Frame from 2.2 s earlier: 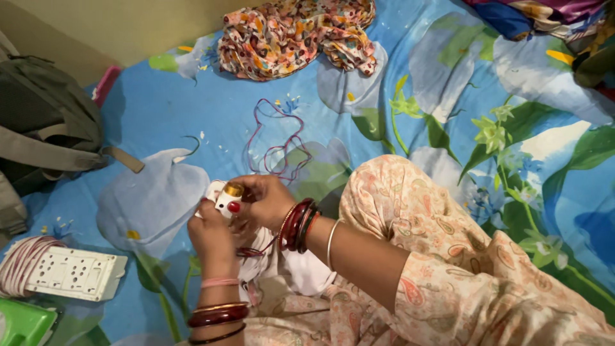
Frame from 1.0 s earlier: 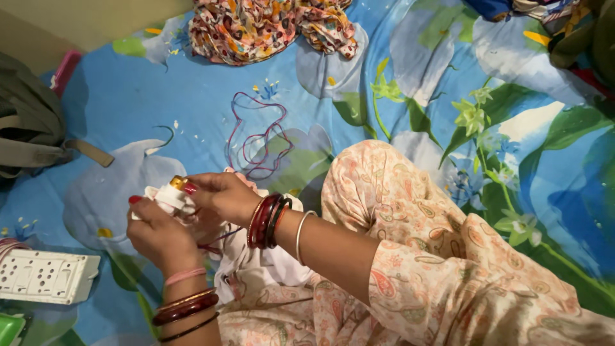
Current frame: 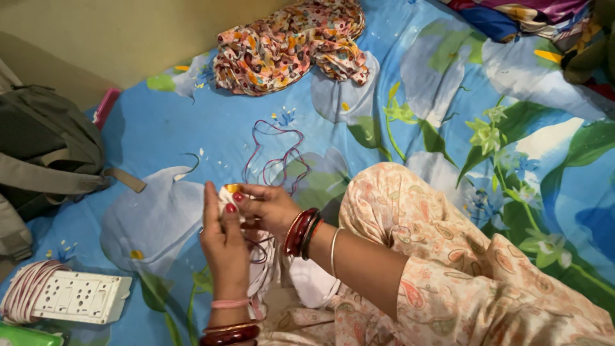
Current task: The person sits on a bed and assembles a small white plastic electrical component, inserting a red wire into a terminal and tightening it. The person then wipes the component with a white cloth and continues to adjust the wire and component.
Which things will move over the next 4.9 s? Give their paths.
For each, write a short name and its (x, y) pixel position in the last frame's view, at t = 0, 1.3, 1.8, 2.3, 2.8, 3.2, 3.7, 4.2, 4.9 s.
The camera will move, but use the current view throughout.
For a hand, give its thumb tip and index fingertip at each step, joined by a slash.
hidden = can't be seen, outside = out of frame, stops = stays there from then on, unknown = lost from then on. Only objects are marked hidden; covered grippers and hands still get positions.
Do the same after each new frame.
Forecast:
white plastic bulb holder with brass socket: (230, 196) (224, 218) (238, 215) (240, 208) (244, 201) (243, 204) (241, 212) (232, 203) (232, 214)
white and pink cloth: (281, 261) (271, 252) (272, 264) (273, 266) (268, 263) (269, 263) (268, 261) (270, 260) (273, 264)
left hand: (231, 207)/(211, 184) (201, 209)/(211, 205) (187, 213)/(209, 211) (222, 224)/(222, 210) (239, 228)/(241, 204) (221, 227)/(205, 206) (221, 224)/(214, 206) (218, 218)/(218, 208) (229, 217)/(229, 215)
right hand: (239, 202)/(230, 189) (234, 218)/(218, 204) (242, 227)/(229, 202) (248, 221)/(229, 191) (248, 216)/(229, 180) (245, 221)/(229, 184) (242, 228)/(226, 191) (233, 222)/(217, 194) (238, 234)/(226, 210)

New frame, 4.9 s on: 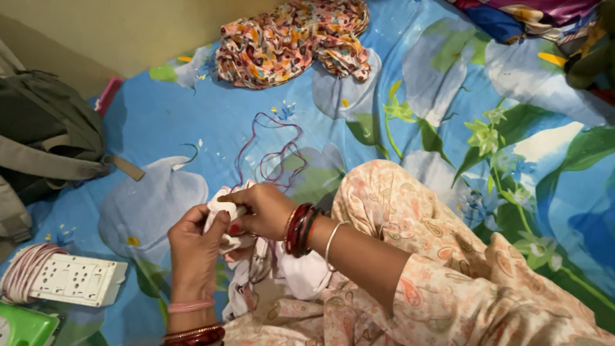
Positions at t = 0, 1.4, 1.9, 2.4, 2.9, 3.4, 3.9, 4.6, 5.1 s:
white plastic bulb holder with brass socket: (229, 208) (232, 210) (229, 200) (231, 194) (229, 192) (236, 191) (237, 204) (233, 209) (229, 213)
white and pink cloth: (269, 258) (263, 262) (262, 255) (263, 253) (263, 254) (260, 250) (255, 244) (256, 245) (254, 251)
left hand: (226, 211)/(226, 208) (211, 206)/(216, 207) (207, 205)/(213, 200) (223, 208)/(217, 205) (211, 207)/(211, 207) (178, 213)/(184, 211) (218, 205)/(201, 196) (222, 200)/(225, 188) (196, 204)/(209, 199)
right hand: (235, 228)/(223, 203) (235, 223)/(222, 197) (240, 214)/(232, 179) (234, 198)/(242, 165) (245, 192)/(263, 169) (245, 201)/(243, 178) (236, 209)/(228, 196) (238, 214)/(230, 175) (232, 218)/(222, 174)

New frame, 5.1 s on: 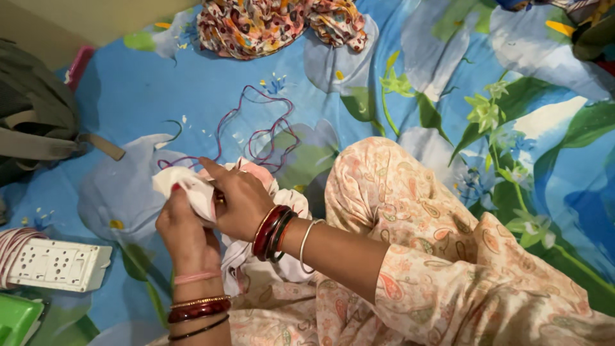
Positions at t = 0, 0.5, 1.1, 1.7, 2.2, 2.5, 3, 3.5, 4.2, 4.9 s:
white plastic bulb holder with brass socket: (212, 197) (206, 173) (216, 173) (213, 176) (211, 179) (211, 182) (211, 186) (211, 184) hidden hidden
white and pink cloth: (240, 235) (237, 231) (245, 231) (247, 219) (247, 230) (252, 225) (242, 231) (240, 230) (246, 233) (247, 235)
red and blue wire: (255, 130) (258, 127) (261, 128) (263, 134) (266, 132) (262, 135) (241, 138) (243, 138) (251, 138) (255, 134)
left hand: (177, 187)/(192, 182) (165, 188)/(157, 192) (193, 185)/(192, 186) (183, 184)/(199, 188) (190, 183)/(205, 175) (179, 188)/(203, 189) (171, 182)/(191, 184) (187, 186)/(191, 177) (202, 184)/(201, 179) (194, 181)/(202, 180)
right hand: (215, 202)/(203, 156) (208, 186)/(219, 138) (214, 186)/(213, 141) (205, 211)/(184, 165) (205, 194)/(202, 137) (196, 213)/(171, 181) (202, 191)/(207, 199) (206, 195)/(206, 178) (209, 168)/(223, 195) (206, 176)/(222, 198)

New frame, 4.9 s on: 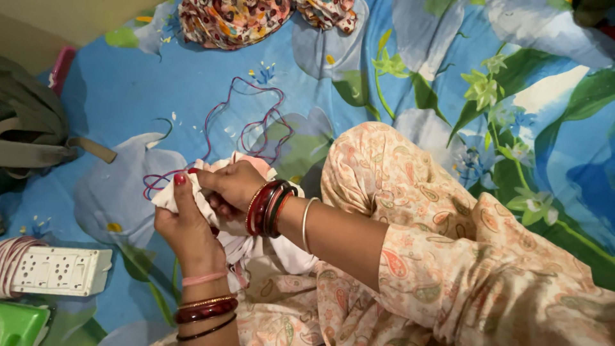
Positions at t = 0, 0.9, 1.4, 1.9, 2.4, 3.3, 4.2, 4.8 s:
white plastic bulb holder with brass socket: hidden (203, 183) (200, 185) (198, 186) (195, 188) (203, 180) (188, 193) (203, 183)
red and blue wire: (240, 127) (237, 130) (224, 130) (227, 130) (227, 129) (225, 135) stops
left hand: (181, 179)/(191, 178) (183, 180)/(198, 183) (193, 178)/(190, 169) (191, 176)/(192, 171) (156, 183)/(176, 176) (187, 179)/(193, 172) (161, 189)/(183, 179) (170, 181)/(182, 179)
right hand: (195, 174)/(212, 195) (201, 193)/(197, 180) (204, 167)/(205, 174) (208, 174)/(206, 183) (197, 194)/(195, 188) (209, 189)/(207, 174) (201, 198)/(208, 192) (220, 187)/(218, 186)

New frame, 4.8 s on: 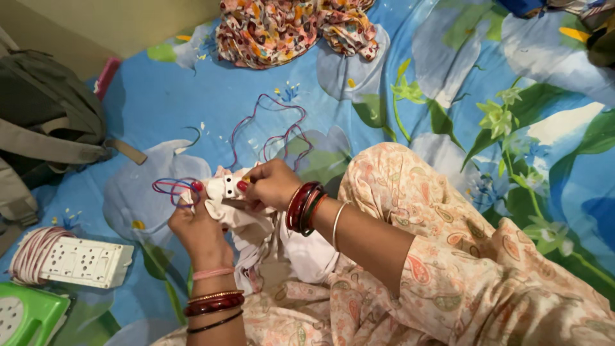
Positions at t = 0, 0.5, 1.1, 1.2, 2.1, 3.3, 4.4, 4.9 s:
white plastic bulb holder with brass socket: (228, 186) (248, 185) (267, 199) (270, 201) (274, 202) (258, 190) hidden hidden
white and pink cloth: (261, 231) (264, 235) (263, 231) (264, 232) (275, 233) (270, 231) (261, 235) (258, 235)
red and blue wire: (255, 142) (254, 148) (262, 142) (263, 141) (268, 140) (257, 142) stops
left hand: (200, 182)/(210, 181) (162, 204)/(175, 199) (187, 196)/(199, 199) (197, 199)/(207, 203) (236, 204)/(238, 187) (227, 195)/(230, 190) (195, 196)/(204, 185) (192, 197)/(195, 188)
right hand: (244, 192)/(241, 190) (265, 193)/(255, 174) (249, 194)/(247, 198) (252, 176)/(249, 186) (254, 183)/(251, 191) (249, 203)/(232, 160) (238, 212)/(238, 208) (238, 208)/(238, 203)

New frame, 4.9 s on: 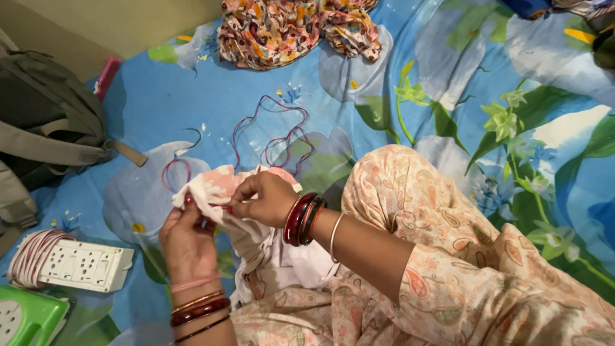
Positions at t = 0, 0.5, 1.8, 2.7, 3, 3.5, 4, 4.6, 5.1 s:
white and pink cloth: (257, 238) (260, 241) (257, 240) (250, 237) (262, 238) (248, 228) (266, 244) stops
red and blue wire: (255, 146) (260, 143) (261, 144) (260, 146) (264, 147) (267, 146) (254, 155) (254, 155) (247, 167)
left hand: (190, 201)/(193, 191) (202, 202)/(205, 194) (183, 205)/(195, 206) (178, 204)/(180, 196) (214, 197)/(217, 192) (171, 209)/(173, 188) (190, 216)/(163, 190) (192, 200)/(202, 204) (180, 207)/(177, 202)
right hand: (236, 211)/(236, 206) (240, 213)/(241, 211) (246, 177)/(245, 185) (228, 209)/(232, 217) (228, 198)/(235, 200) (224, 208)/(220, 210) (242, 185)/(228, 186) (254, 175)/(247, 174) (238, 172)/(233, 179)

